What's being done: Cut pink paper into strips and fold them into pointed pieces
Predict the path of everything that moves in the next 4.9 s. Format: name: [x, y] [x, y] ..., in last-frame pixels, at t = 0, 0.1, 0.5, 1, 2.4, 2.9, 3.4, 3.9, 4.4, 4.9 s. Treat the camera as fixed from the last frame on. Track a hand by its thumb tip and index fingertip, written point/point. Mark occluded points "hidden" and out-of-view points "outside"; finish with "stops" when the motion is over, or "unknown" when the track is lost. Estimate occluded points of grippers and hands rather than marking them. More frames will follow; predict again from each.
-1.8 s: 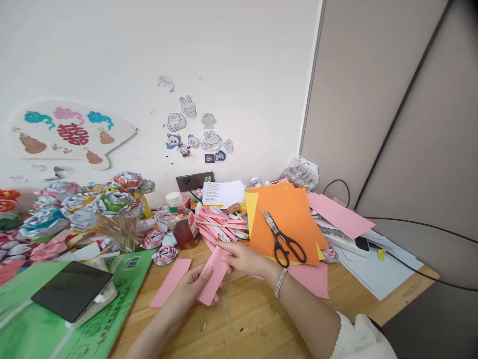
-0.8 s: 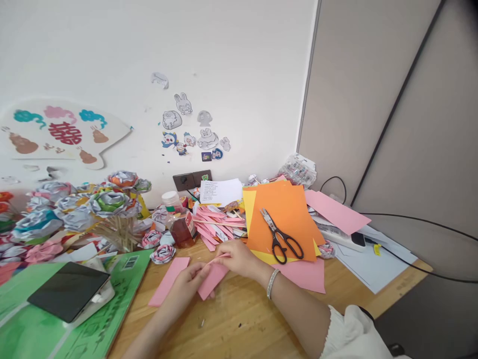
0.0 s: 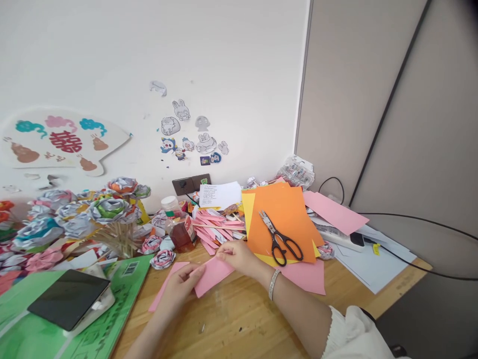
stack of creased pink paper: [213, 275] [211, 291] [212, 272] [210, 267] [202, 273] [201, 268] [203, 265] [204, 266] [207, 270] [211, 278]
left hand: [210, 267]/[209, 279] [212, 271]/[210, 284] [206, 267]/[205, 279] [197, 263]/[199, 269] [193, 269]/[192, 277] [206, 270]/[203, 255] [200, 271]/[206, 269] [205, 274]/[209, 274] [210, 274]/[212, 261] [203, 268]/[207, 267]
right hand: [216, 258]/[215, 263] [213, 266]/[212, 271] [217, 255]/[218, 259] [222, 246]/[227, 255] [210, 278]/[210, 262] [200, 294]/[196, 269] [213, 275]/[210, 275] unknown

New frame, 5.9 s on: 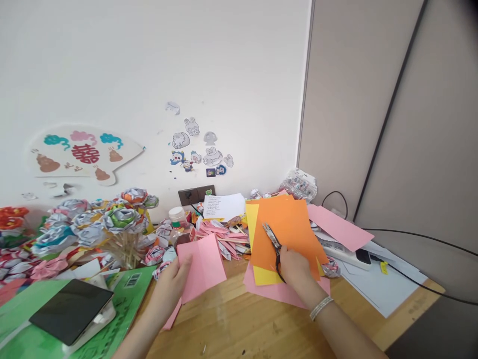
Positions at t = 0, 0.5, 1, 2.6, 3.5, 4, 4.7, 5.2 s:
stack of creased pink paper: [202, 266] [173, 236] [168, 236] [222, 277] [218, 283] [220, 282] [216, 290] [217, 287]
black-handled scissors: [279, 250] [254, 266] [206, 300] [272, 250] stops
left hand: [195, 253]/[197, 265] [160, 230]/[161, 246] [151, 230]/[153, 251] [215, 283]/[216, 291] [218, 285]/[225, 277] [217, 286]/[226, 278] [214, 280]/[215, 278] [212, 275]/[217, 277]
right hand: [285, 259]/[281, 255] [265, 291]/[255, 259] [211, 343]/[204, 295] [233, 277]/[235, 282] [229, 283]/[226, 288] [230, 289]/[229, 289] [225, 289]/[231, 295] [224, 287]/[226, 292]

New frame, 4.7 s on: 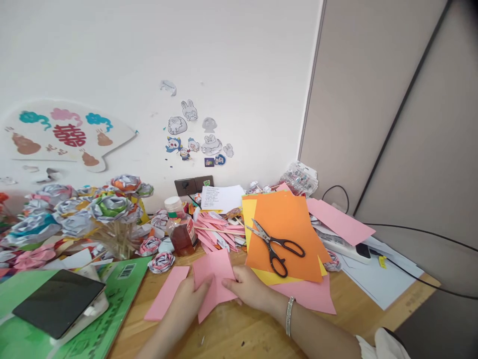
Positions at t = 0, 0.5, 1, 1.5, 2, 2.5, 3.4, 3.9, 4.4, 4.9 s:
right hand: [223, 281]/[229, 288] [222, 280]/[224, 284] [224, 283]/[229, 288] [226, 273]/[233, 287] [232, 271]/[229, 288] [228, 269]/[232, 281] [225, 284]/[225, 278] [227, 278]/[226, 278] [226, 272]/[227, 286] [231, 265]/[228, 275]

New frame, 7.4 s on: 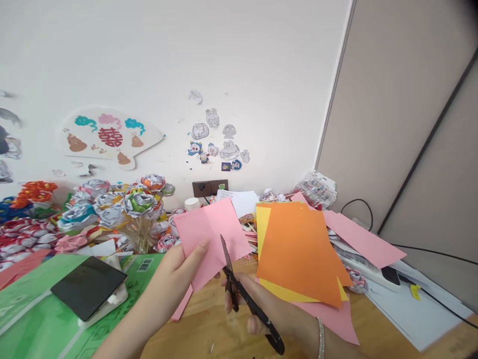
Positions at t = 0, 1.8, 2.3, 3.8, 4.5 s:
black-handled scissors: [236, 286] [234, 274] [238, 280] [243, 274] [241, 279]
left hand: [214, 243]/[214, 262] [214, 240]/[216, 247] [215, 240]/[217, 257] [223, 240]/[227, 265] [219, 237]/[217, 243]
right hand: [252, 334]/[223, 288] [241, 325]/[227, 297] [233, 319]/[231, 302] [236, 299]/[234, 298] [234, 303]/[233, 298]

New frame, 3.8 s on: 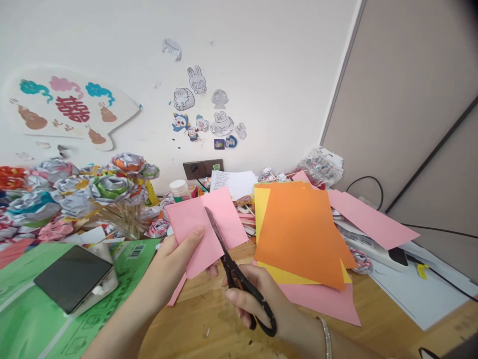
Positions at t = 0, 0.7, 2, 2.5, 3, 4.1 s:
stack of creased pink paper: [206, 228] [202, 234] [214, 261] [215, 267] [219, 270] [212, 281]
black-handled scissors: [233, 268] [230, 273] [240, 290] [240, 292] [241, 290] [236, 292]
left hand: [209, 229]/[216, 256] [204, 226]/[204, 232] [216, 253]/[216, 251] [215, 257]/[218, 259] [218, 261]/[225, 258] [194, 267]/[201, 271]
right hand: [227, 293]/[226, 288] [224, 297]/[225, 288] [231, 302]/[236, 321] [225, 304]/[234, 311] [223, 301]/[233, 310] [233, 323]/[239, 316]

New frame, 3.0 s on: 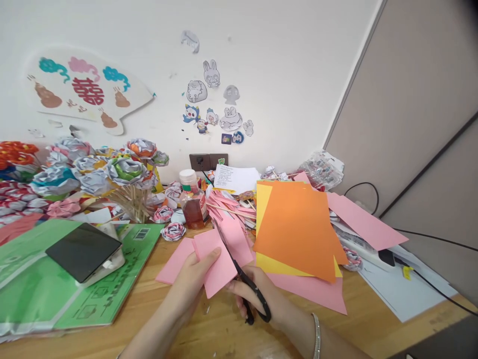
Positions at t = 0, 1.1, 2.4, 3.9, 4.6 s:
stack of creased pink paper: [223, 254] [219, 261] [218, 263] [222, 265] [224, 267]
left hand: [224, 245]/[229, 245] [204, 246]/[208, 252] [205, 259]/[207, 251] [211, 255]/[205, 246] [216, 260]/[200, 238]
right hand: [226, 282]/[233, 291] [234, 300]/[240, 294] unknown

